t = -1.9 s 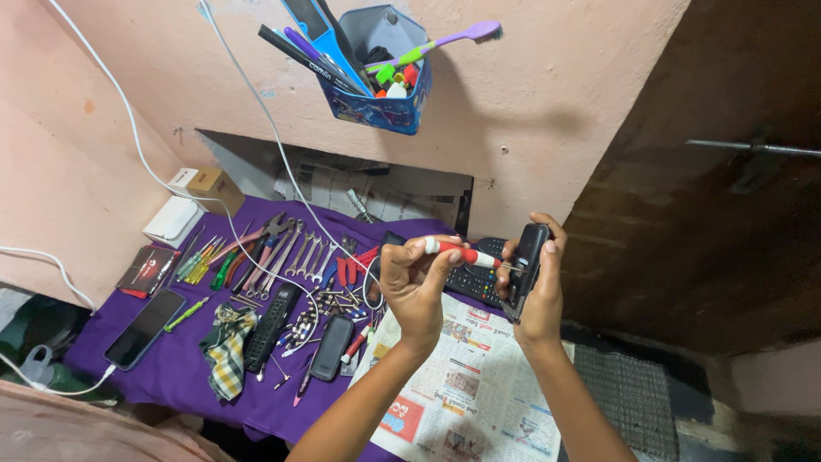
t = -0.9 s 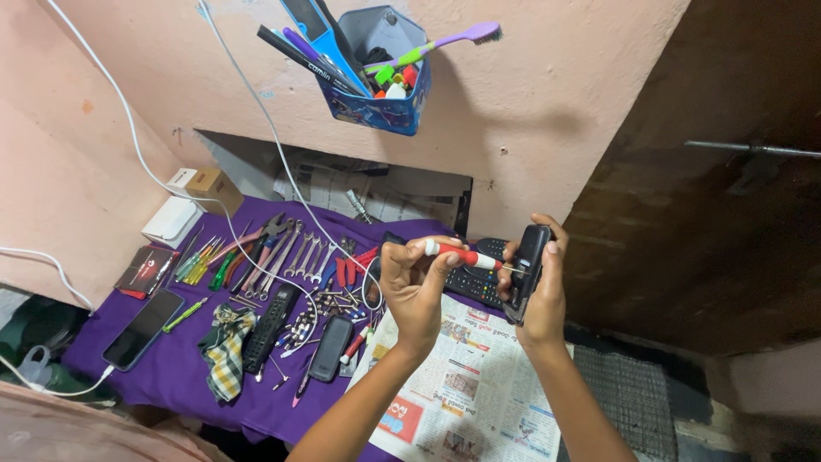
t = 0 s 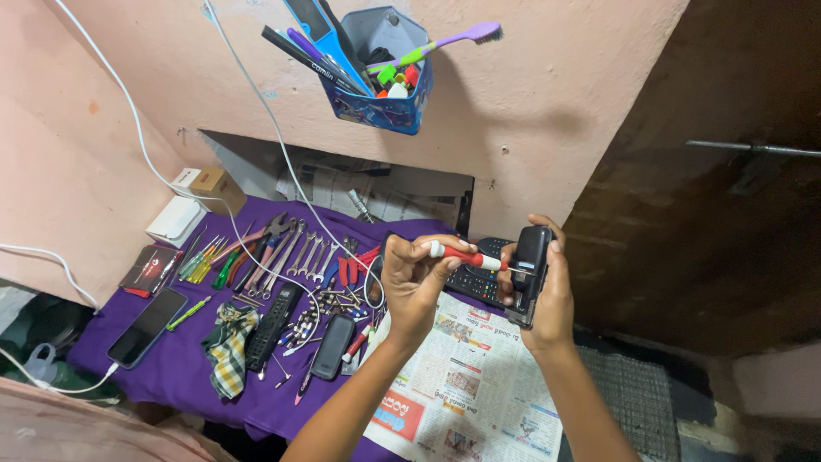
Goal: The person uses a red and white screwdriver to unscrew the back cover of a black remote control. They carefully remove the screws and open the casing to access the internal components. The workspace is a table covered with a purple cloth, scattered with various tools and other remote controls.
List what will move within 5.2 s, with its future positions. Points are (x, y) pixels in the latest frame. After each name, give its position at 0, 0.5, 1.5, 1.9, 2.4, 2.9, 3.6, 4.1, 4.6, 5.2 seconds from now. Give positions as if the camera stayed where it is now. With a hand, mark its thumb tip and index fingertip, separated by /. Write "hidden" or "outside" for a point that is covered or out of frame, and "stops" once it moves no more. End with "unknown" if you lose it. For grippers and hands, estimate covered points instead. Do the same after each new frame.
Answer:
red and white screwdriver: (470, 258) (463, 260) (471, 254) (468, 257) (464, 253) (463, 271) (518, 328) (542, 364) (543, 389) (520, 393)
black phone-like handset with open back: (529, 273) (530, 271) (526, 278) (529, 275) (522, 276) (531, 274) (569, 287) (580, 323) (577, 356) (568, 373)
left hand: (454, 259)/(426, 255) (445, 257)/(418, 262) (458, 260)/(427, 250) (446, 251)/(418, 255) (444, 248)/(423, 236) (466, 275)/(469, 264) (532, 336)/(528, 320) (556, 369)/(556, 353) (550, 392)/(553, 378) (528, 401)/(526, 386)
right hand: (556, 243)/(532, 219) (558, 250)/(542, 222) (553, 246)/(530, 224) (558, 243)/(534, 221) (546, 243)/(521, 225) (563, 242)/(534, 222) (613, 282)/(600, 247) (620, 319)/(612, 288) (612, 352)/(610, 326) (604, 382)/(604, 357)

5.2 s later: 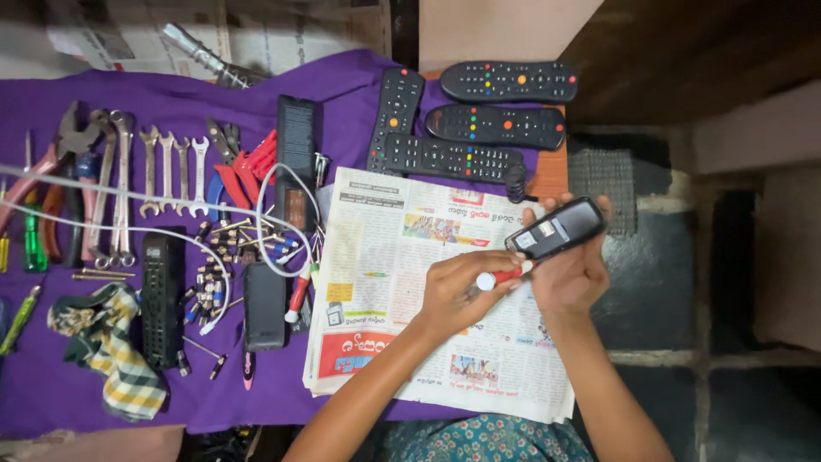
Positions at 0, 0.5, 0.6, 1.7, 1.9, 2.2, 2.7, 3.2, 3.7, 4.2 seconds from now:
red and white screwdriver: (505, 275) (469, 265) (469, 265) (500, 285) (501, 286) (499, 285) (499, 288) (496, 283) (501, 270) (509, 269)
black phone-like handset with open back: (555, 231) (539, 236) stops
left hand: (516, 281)/(512, 265) (475, 268)/(470, 255) (475, 269)/(471, 256) (513, 292)/(507, 275) (515, 290)/(507, 274) (515, 289)/(504, 273) (517, 293)/(501, 277) (511, 287)/(497, 264) (498, 273)/(489, 262) (506, 274)/(505, 275)
right hand: (604, 233)/(601, 202) (583, 237)/(582, 212) (587, 239)/(581, 215) (596, 239)/(588, 209) (597, 237)/(587, 208) (595, 241)/(585, 211) (589, 248)/(583, 215) (585, 252)/(578, 219) (579, 247)/(570, 211) (578, 244)/(572, 197)

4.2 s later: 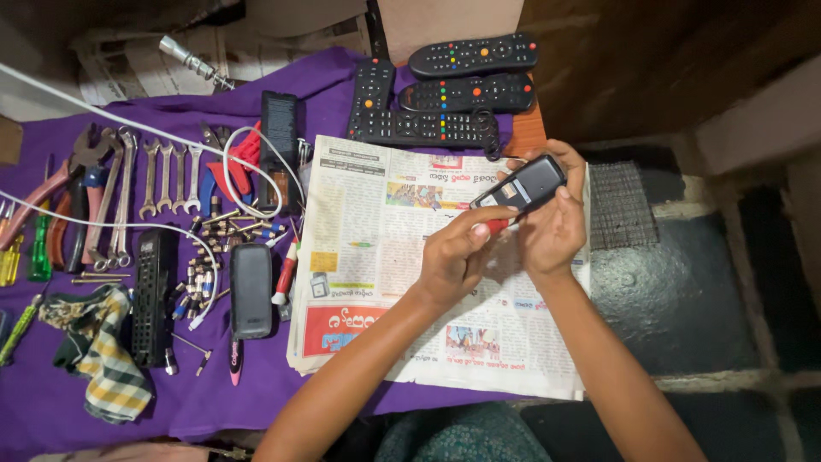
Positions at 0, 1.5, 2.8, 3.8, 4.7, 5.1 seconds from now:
red and white screwdriver: (495, 225) (493, 204) (481, 205) (458, 177) (497, 207) (493, 207)
left hand: (495, 232)/(490, 227) (504, 214)/(478, 190) (494, 212)/(469, 197) (456, 181)/(429, 171) (502, 216)/(494, 206) (500, 213)/(480, 212)
right hand: (561, 189)/(551, 145) (546, 192)/(548, 155) (547, 195)/(551, 152) (552, 189)/(552, 124) (569, 175)/(568, 129) (567, 176)/(554, 146)

